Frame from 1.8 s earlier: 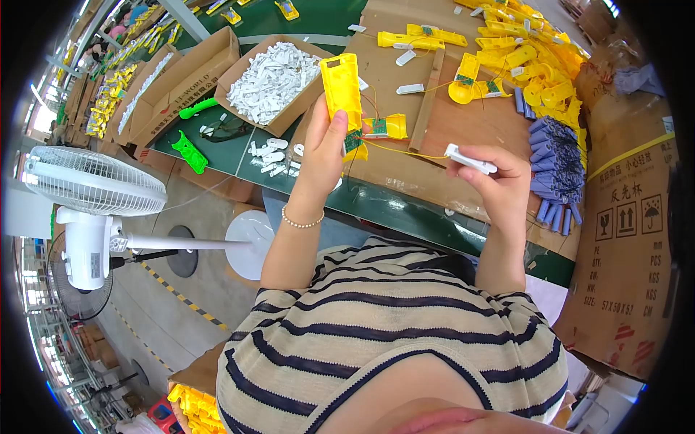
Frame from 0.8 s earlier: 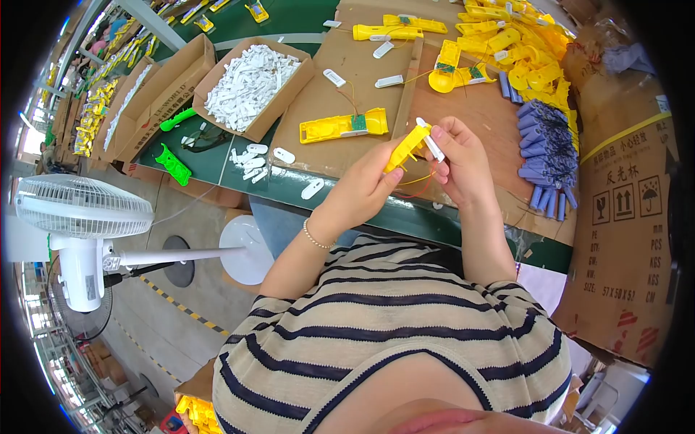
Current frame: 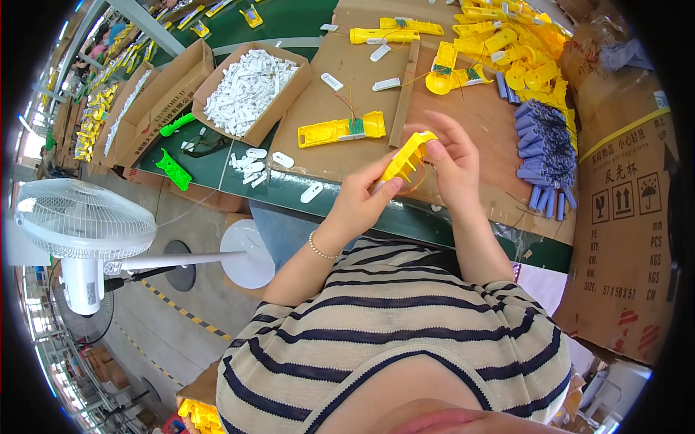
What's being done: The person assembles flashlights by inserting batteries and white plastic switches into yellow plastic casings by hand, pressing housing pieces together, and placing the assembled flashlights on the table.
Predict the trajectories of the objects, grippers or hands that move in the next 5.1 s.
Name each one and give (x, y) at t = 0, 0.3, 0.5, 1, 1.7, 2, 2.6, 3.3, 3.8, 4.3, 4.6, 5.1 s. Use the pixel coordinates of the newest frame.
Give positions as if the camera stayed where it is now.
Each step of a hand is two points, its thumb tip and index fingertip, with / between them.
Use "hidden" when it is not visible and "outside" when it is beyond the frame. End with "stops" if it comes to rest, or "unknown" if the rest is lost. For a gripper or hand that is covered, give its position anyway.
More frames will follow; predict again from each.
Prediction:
yellow flashlight casing: (404, 158) (405, 153) (405, 155) (373, 137) (370, 148) (378, 153) (380, 141) (369, 137) (346, 134) (296, 171) (256, 182) (240, 182)
purple cylindrical battery: hidden hidden hidden hidden hidden (495, 76) (398, 144) (382, 145) (354, 145) (293, 157) (251, 171) (236, 174)
left hand: (401, 182)/(400, 150) (398, 178)/(394, 142) (398, 176)/(394, 142) (371, 159)/(369, 135) (379, 167)/(380, 144) (382, 172)/(385, 151) (393, 165)/(385, 138) (382, 170)/(363, 134) (367, 168)/(348, 136) (303, 172)/(307, 157) (259, 184)/(258, 165) (242, 182)/(243, 169)
right hand: (420, 146)/(421, 114) (404, 166)/(406, 130) (405, 163)/(406, 131) (385, 175)/(388, 170) (480, 105)/(480, 105) (499, 84)/(500, 86) (398, 157)/(400, 152) (382, 159)/(387, 153) (355, 152)/(359, 147) (287, 164)/(290, 164) (262, 97)/(261, 92) (259, 89)/(258, 83)

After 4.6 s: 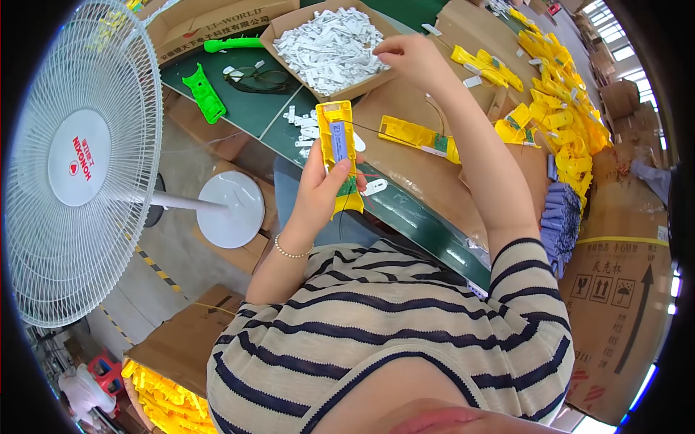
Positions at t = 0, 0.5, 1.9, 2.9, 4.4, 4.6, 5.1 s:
yellow flashlight casing: (340, 157) (307, 147) (399, 162) (437, 190) (423, 7) outside outside
purple cylindrical battery: (339, 143) (311, 136) (392, 146) (431, 175) (425, 7) outside outside
small white plastic switch: hidden hidden (485, 123) (426, 136) hidden hidden hidden
left hand: (347, 163)/(347, 139) (326, 151)/(325, 135) (390, 163)/(386, 141) (422, 188)/(415, 166) (349, 152)/(348, 133) (350, 149)/(348, 129) (350, 146)/(350, 127)
right hand: (375, 67)/(371, 61) (367, 55)/(365, 48) (485, 127)/(487, 113) (442, 136)/(437, 136) (441, 14)/(437, 18) (411, 13)/(416, 12) (429, 79)/(416, 50)

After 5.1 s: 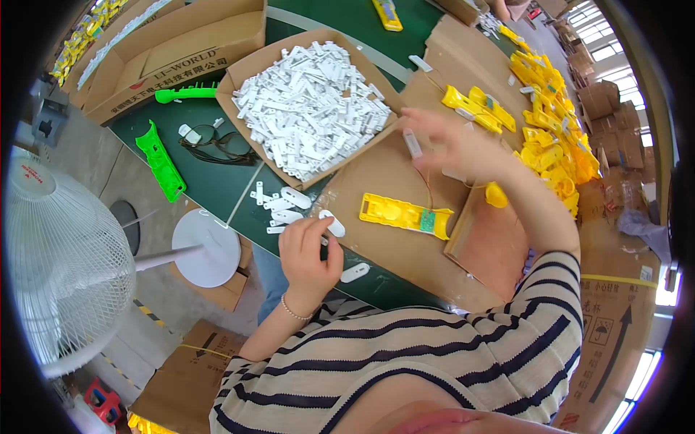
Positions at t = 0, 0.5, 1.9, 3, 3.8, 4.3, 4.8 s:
yellow flashlight casing: (405, 215) (416, 217) (407, 261) (444, 278) (450, 287) (440, 277) (427, 270)
white wired plastic module: (413, 143) (432, 185) (480, 294) (456, 271) (454, 251) hidden hidden
left hand: (329, 239)/(329, 221) (357, 262)/(360, 243) (433, 288)/(436, 250) (453, 313)/(456, 281) (451, 317)/(461, 290) (448, 311)/(453, 287) (439, 303)/(447, 274)
right hand: (421, 154)/(408, 111) (437, 260)/(444, 222) (499, 323)/(505, 327) (489, 302)/(484, 294) (480, 313)/(498, 274) (450, 319)/(457, 310) (441, 325)/(448, 324)

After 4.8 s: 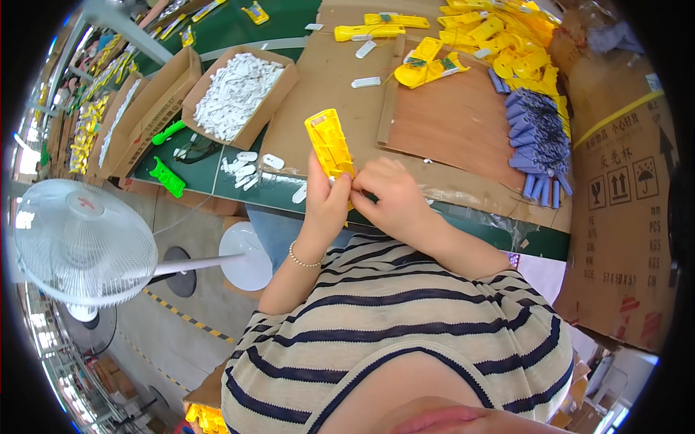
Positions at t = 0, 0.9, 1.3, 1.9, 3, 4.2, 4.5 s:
yellow flashlight casing: (332, 155) (337, 163) (348, 157) (349, 153) (334, 164) (232, 175) (270, 162)
purple cylindrical battery: hidden (484, 115) (371, 161) (362, 161) (337, 159) (228, 170) (266, 152)
small white plastic switch: hidden hidden hidden hidden hidden (243, 107) (277, 130)
left hand: (346, 176)/(337, 145) (347, 178)/(343, 145) (362, 184)/(351, 146) (365, 183)/(354, 143) (346, 182)/(338, 147) (239, 178)/(228, 153) (274, 169)/(267, 134)
right hand: (353, 195)/(361, 192) (490, 124)/(492, 107) (373, 160)/(377, 130) (365, 165)/(366, 140) (326, 161)/(323, 135) (250, 106)/(255, 106) (288, 144)/(290, 140)

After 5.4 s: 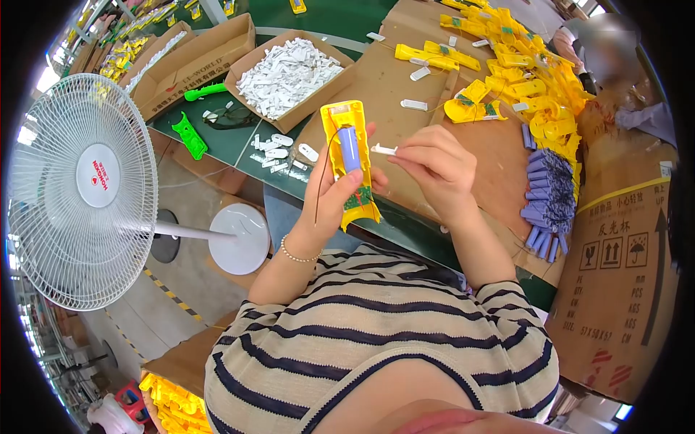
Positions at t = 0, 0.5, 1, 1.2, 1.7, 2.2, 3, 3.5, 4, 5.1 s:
yellow flashlight casing: (351, 163) (375, 164) (369, 152) (369, 151) (374, 159) (374, 170) outside outside stops
purple cylindrical battery: (350, 150) (381, 164) (376, 155) (374, 154) (380, 157) (381, 161) outside outside stops
small white plastic switch: (383, 150) (387, 132) (380, 128) (380, 127) (382, 128) (380, 132) hidden hidden hidden hidden
yellow flashlight casing: (427, 58) (427, 58) (427, 58) (427, 58) (427, 58) (427, 58) (427, 58) (427, 58) (409, 78) (386, 127)
left hand: (360, 171)/(357, 129) (382, 185)/(381, 152) (380, 178)/(370, 150) (379, 176)/(368, 149) (380, 178)/(377, 151) (382, 183)/(385, 158) (312, 164)/(308, 144) (310, 162)/(310, 147) (315, 162)/(315, 148) (322, 163)/(324, 148)
right hand: (394, 158)/(401, 151) (400, 140)/(400, 134) (393, 130)/(393, 130) (393, 130)/(392, 129) (393, 129)/(393, 129) (385, 137)/(379, 129) (377, 16)/(377, 16) (383, 10)/(386, 12) (431, 85)/(427, 66) (498, 103)/(497, 82)

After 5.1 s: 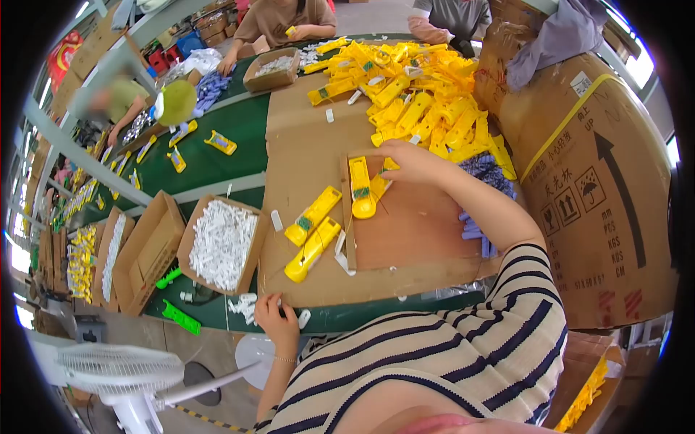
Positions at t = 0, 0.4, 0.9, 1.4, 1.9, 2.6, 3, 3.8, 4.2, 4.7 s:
pair of yellow flashlight casings: hidden hidden (333, 73) (340, 147) (344, 147) hidden hidden hidden hidden hidden
bunch of yellow flashlight casings: hidden hidden hidden hidden (345, 67) (310, 92) (290, 88) (282, 173) stops
right hand: (385, 173)/(375, 151) (369, 50)/(384, 36) (347, 78)/(344, 68) (349, 146)/(338, 146) (349, 68)/(366, 57) (335, 107)/(323, 105) (299, 104)/(291, 90) (294, 166)/(286, 160) (509, 356)/(483, 370) outside

